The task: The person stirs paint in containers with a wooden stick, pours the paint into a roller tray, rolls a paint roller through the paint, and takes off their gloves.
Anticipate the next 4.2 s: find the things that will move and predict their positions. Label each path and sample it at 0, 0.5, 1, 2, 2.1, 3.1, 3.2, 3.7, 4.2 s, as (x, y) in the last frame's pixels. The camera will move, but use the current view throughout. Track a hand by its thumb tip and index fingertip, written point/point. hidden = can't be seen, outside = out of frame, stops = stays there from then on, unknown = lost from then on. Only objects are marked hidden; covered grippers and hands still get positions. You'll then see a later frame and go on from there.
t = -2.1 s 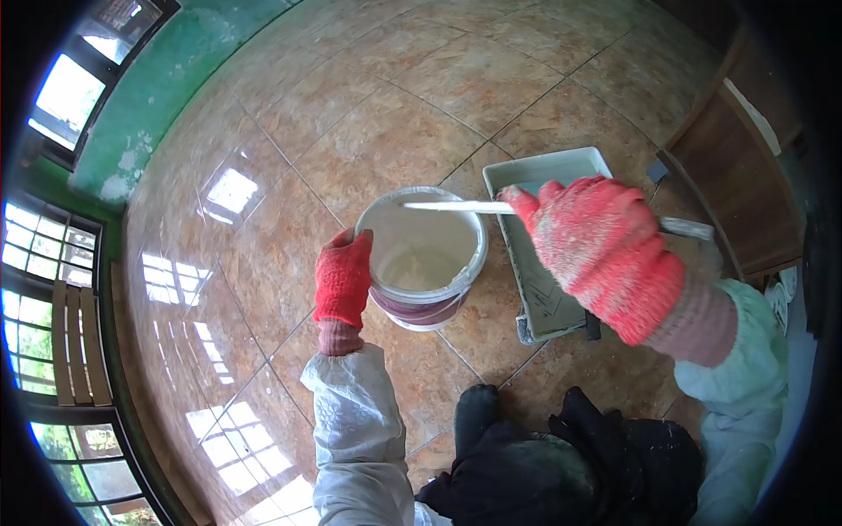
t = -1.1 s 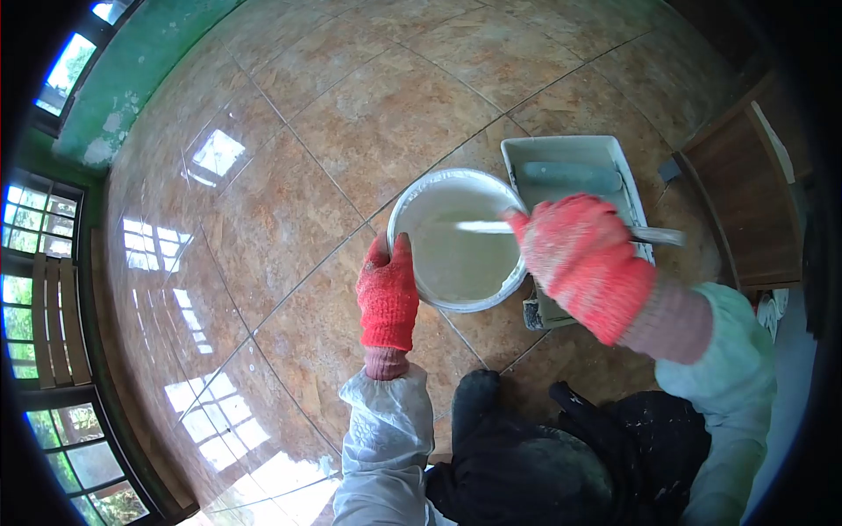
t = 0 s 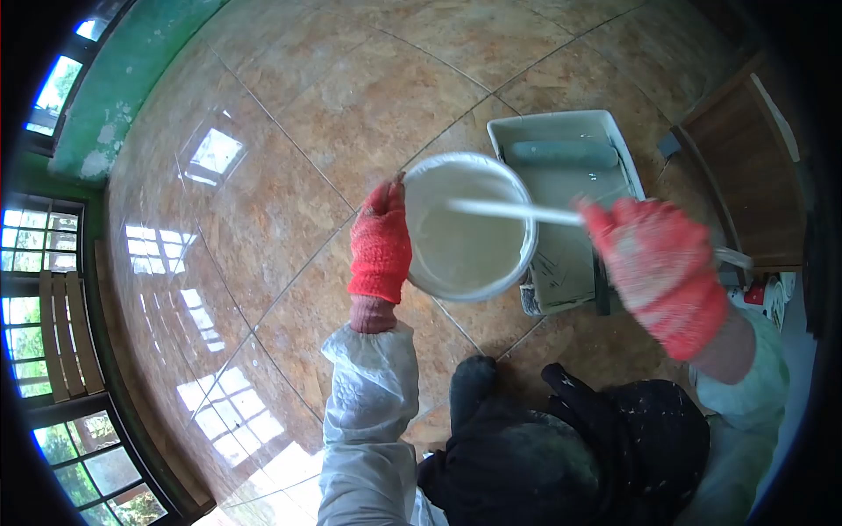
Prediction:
white and purple paint bucket: (464, 227) (464, 227) (468, 213) (459, 200) (463, 192) (478, 182) (480, 180) (503, 175) (491, 180)
paint-coated wooden stir stick: (599, 222) (570, 209) (565, 235) (589, 241) (588, 210) (582, 227) (590, 216) (632, 194) (637, 230)
left hand: (397, 188)/(401, 177) (421, 184)/(405, 187) (429, 171)/(407, 174) (416, 180)/(389, 174) (421, 168)/(402, 156) (440, 147)/(428, 133) (443, 144)/(432, 134) (487, 128)/(477, 123) (467, 135)/(459, 120)
right hand: (609, 221)/(621, 219) (543, 199)/(576, 203) (526, 227)/(554, 214) (560, 236)/(566, 225) (557, 191)/(576, 195) (546, 202)/(566, 213) (550, 207)/(570, 218) (603, 192)/(604, 184) (638, 200)/(618, 165)

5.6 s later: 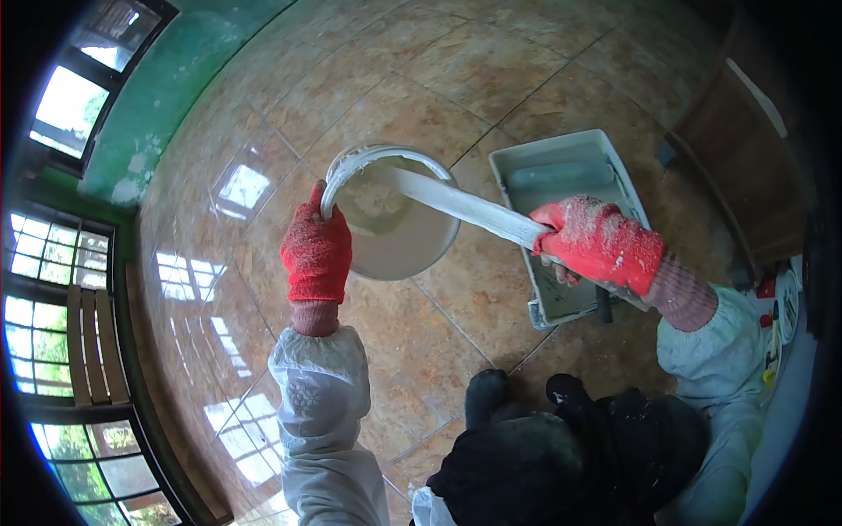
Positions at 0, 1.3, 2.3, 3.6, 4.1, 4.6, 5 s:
white and purple paint bucket: (392, 212) (568, 91) (550, 118) (442, 216) (445, 228) (446, 227) (455, 200)
paint-coated wooden stir stick: (520, 229) (654, 170) (639, 207) (522, 253) (513, 264) (514, 257) (528, 245)
left hand: (334, 209)/(323, 187) (538, 112)/(511, 97) (507, 155)/(509, 154) (385, 233)/(372, 228) (427, 187)/(409, 176) (421, 183)/(400, 174) (404, 221)/(390, 211)
right hand: (538, 247)/(534, 247) (649, 156)/(640, 158) (650, 230)/(637, 205) (536, 261)/(515, 235) (529, 282)/(517, 249) (534, 275)/(516, 255) (537, 252)/(524, 251)

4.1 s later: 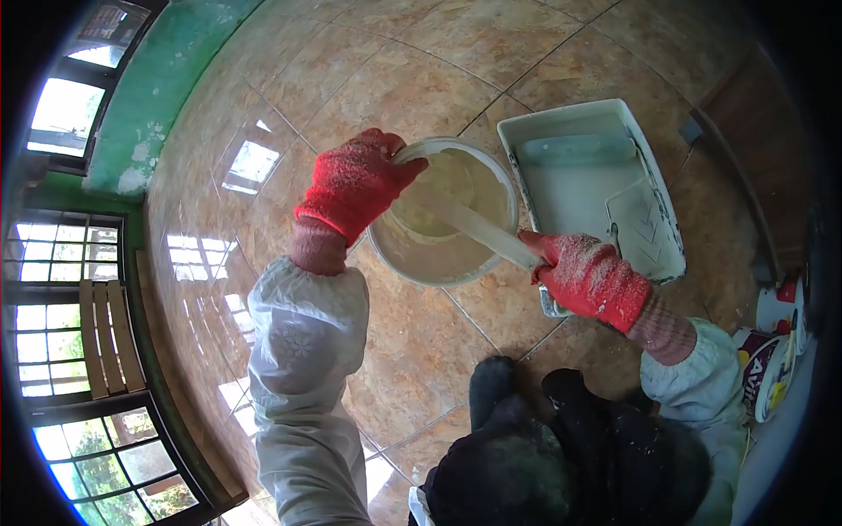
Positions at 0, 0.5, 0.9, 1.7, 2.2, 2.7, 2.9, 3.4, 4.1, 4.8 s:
white and purple paint bucket: (442, 212) (443, 210) (456, 178) (436, 189) (430, 193) (450, 202) (450, 202) (465, 219) (479, 239) (569, 77)
paint-coated wooden stir stick: (520, 254) (522, 245) (537, 233) (536, 262) (544, 236) (540, 256) (543, 265) (561, 263) (587, 281) (665, 169)
left hand: (418, 167)/(399, 153) (412, 161)/(390, 152) (396, 204)/(384, 191) (377, 168)/(383, 154) (372, 186)/(369, 184) (461, 275)/(461, 293) (389, 128)/(379, 127) (433, 166)/(412, 180) (458, 177)/(430, 180) (466, 55)/(454, 40)
right hand: (538, 275)/(526, 236) (543, 268)/(524, 242) (547, 242)/(532, 240) (559, 289)/(538, 265) (570, 281)/(548, 249) (580, 296)/(568, 248) (574, 311)/(570, 267) (601, 317)/(591, 260) (626, 339)/(623, 286) (669, 196)/(654, 193)

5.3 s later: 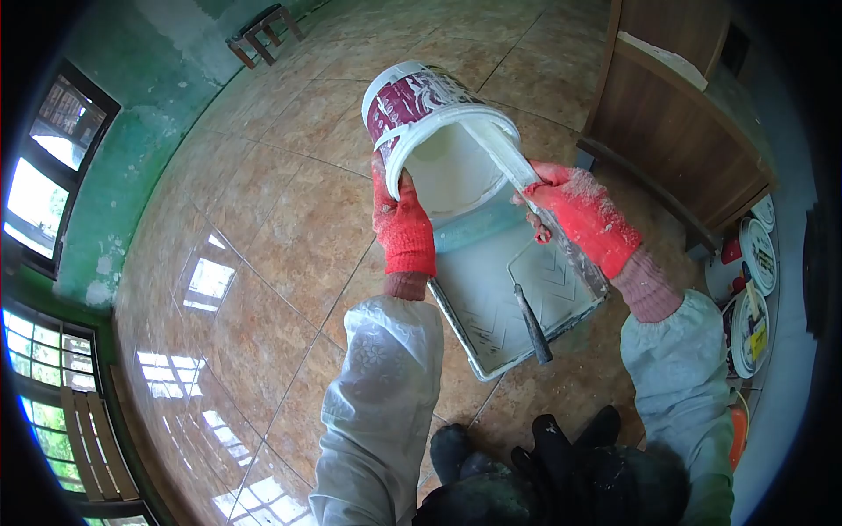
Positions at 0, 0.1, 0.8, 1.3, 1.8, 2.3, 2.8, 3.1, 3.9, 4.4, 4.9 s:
white and purple paint bucket: (438, 138) (445, 132) (455, 112) (453, 100) (460, 102) (470, 106) (483, 108) (465, 112) (495, 117) (487, 113) (462, 117)
paint-coated wooden stir stick: (537, 196) (539, 192) (540, 186) (537, 184) (546, 198) (554, 205) (557, 221) (571, 244) (563, 277) (559, 262) (559, 272)
left hand: (404, 169)/(380, 153) (410, 168)/(383, 152) (422, 155)/(393, 142) (422, 148)/(393, 133) (428, 162)/(398, 139) (437, 165)/(404, 143) (425, 166)/(405, 145) (416, 172)/(394, 153) (421, 170)/(411, 146) (423, 169)/(409, 149) (409, 169)/(389, 151)
right hand: (525, 193)/(510, 183) (528, 193)/(514, 178) (527, 181)/(516, 153) (534, 180)/(521, 151) (547, 201)/(532, 166) (556, 214)/(545, 177) (568, 244)/(558, 208) (604, 297)/(595, 259) (604, 314)/(592, 280) (605, 307)/(590, 273) (608, 322)/(593, 290)

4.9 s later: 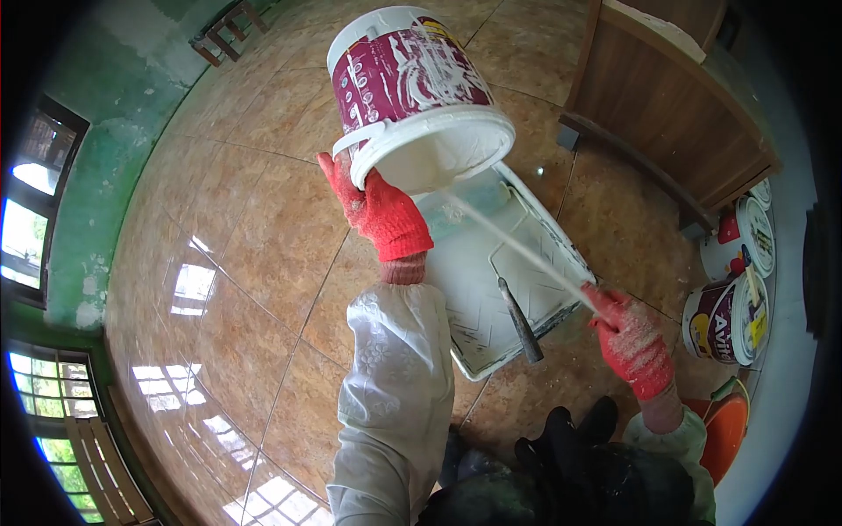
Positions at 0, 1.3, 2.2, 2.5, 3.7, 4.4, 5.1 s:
white and purple paint bucket: (420, 101) (431, 127) (369, 155) (366, 143) (442, 119) (451, 118) (455, 114)
paint-coated wooden stir stick: (546, 268) (535, 202) (521, 196) (526, 215) (609, 277) (605, 270) (607, 280)
left hand: (368, 164)/(343, 146) (378, 179)/(358, 159) (327, 224)/(295, 200) (320, 226)/(288, 200) (374, 216)/(345, 189) (371, 215)/(342, 186) (370, 217)/(337, 184)
right hand: (602, 322)/(585, 289) (539, 215)/(521, 177) (518, 213)/(492, 171) (561, 242)/(523, 199) (651, 306)/(629, 274) (668, 303)/(643, 268) (676, 313)/(648, 284)

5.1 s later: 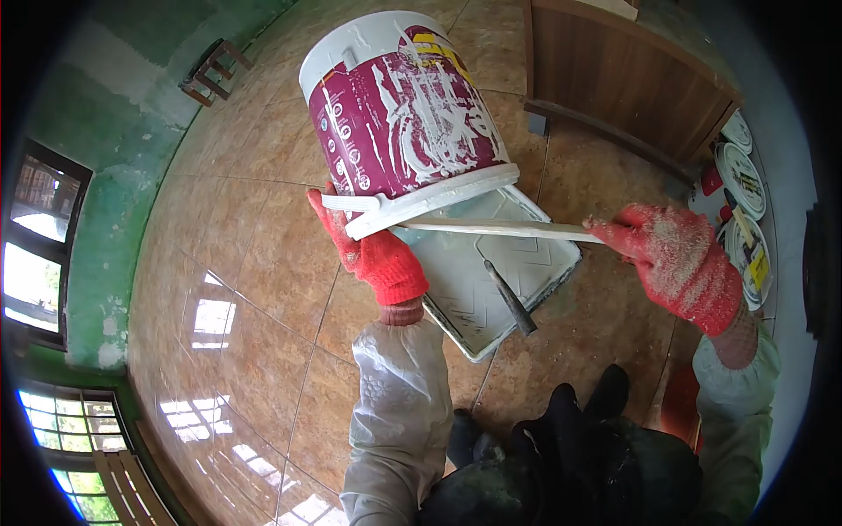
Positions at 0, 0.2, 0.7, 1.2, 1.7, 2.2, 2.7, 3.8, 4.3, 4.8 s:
white and purple paint bucket: (405, 120) (410, 125) (404, 121) (407, 123) (426, 124) (422, 121) (406, 116) (424, 98) (407, 103) (426, 113)
paint-coated wooden stir stick: (559, 231) (590, 225) (586, 239) (575, 249) (606, 230) (602, 245) (555, 269) (586, 267) (553, 272) (578, 272)
left hand: (348, 212)/(322, 191) (342, 217)/(318, 192) (339, 215)/(313, 192) (336, 215)/(310, 191) (337, 216)/(312, 181) (330, 214)/(319, 170) (341, 206)/(317, 184) (331, 197)/(303, 162) (335, 202)/(289, 183) (359, 209)/(306, 187)
right hand: (638, 251)/(599, 226) (652, 243)/(614, 215) (643, 264)/(612, 233) (632, 265)/(600, 237) (661, 253)/(619, 221) (657, 279)/(623, 243) (633, 306)/(599, 266) (648, 303)/(622, 262) (632, 323)/(604, 281) (619, 321)/(601, 278)

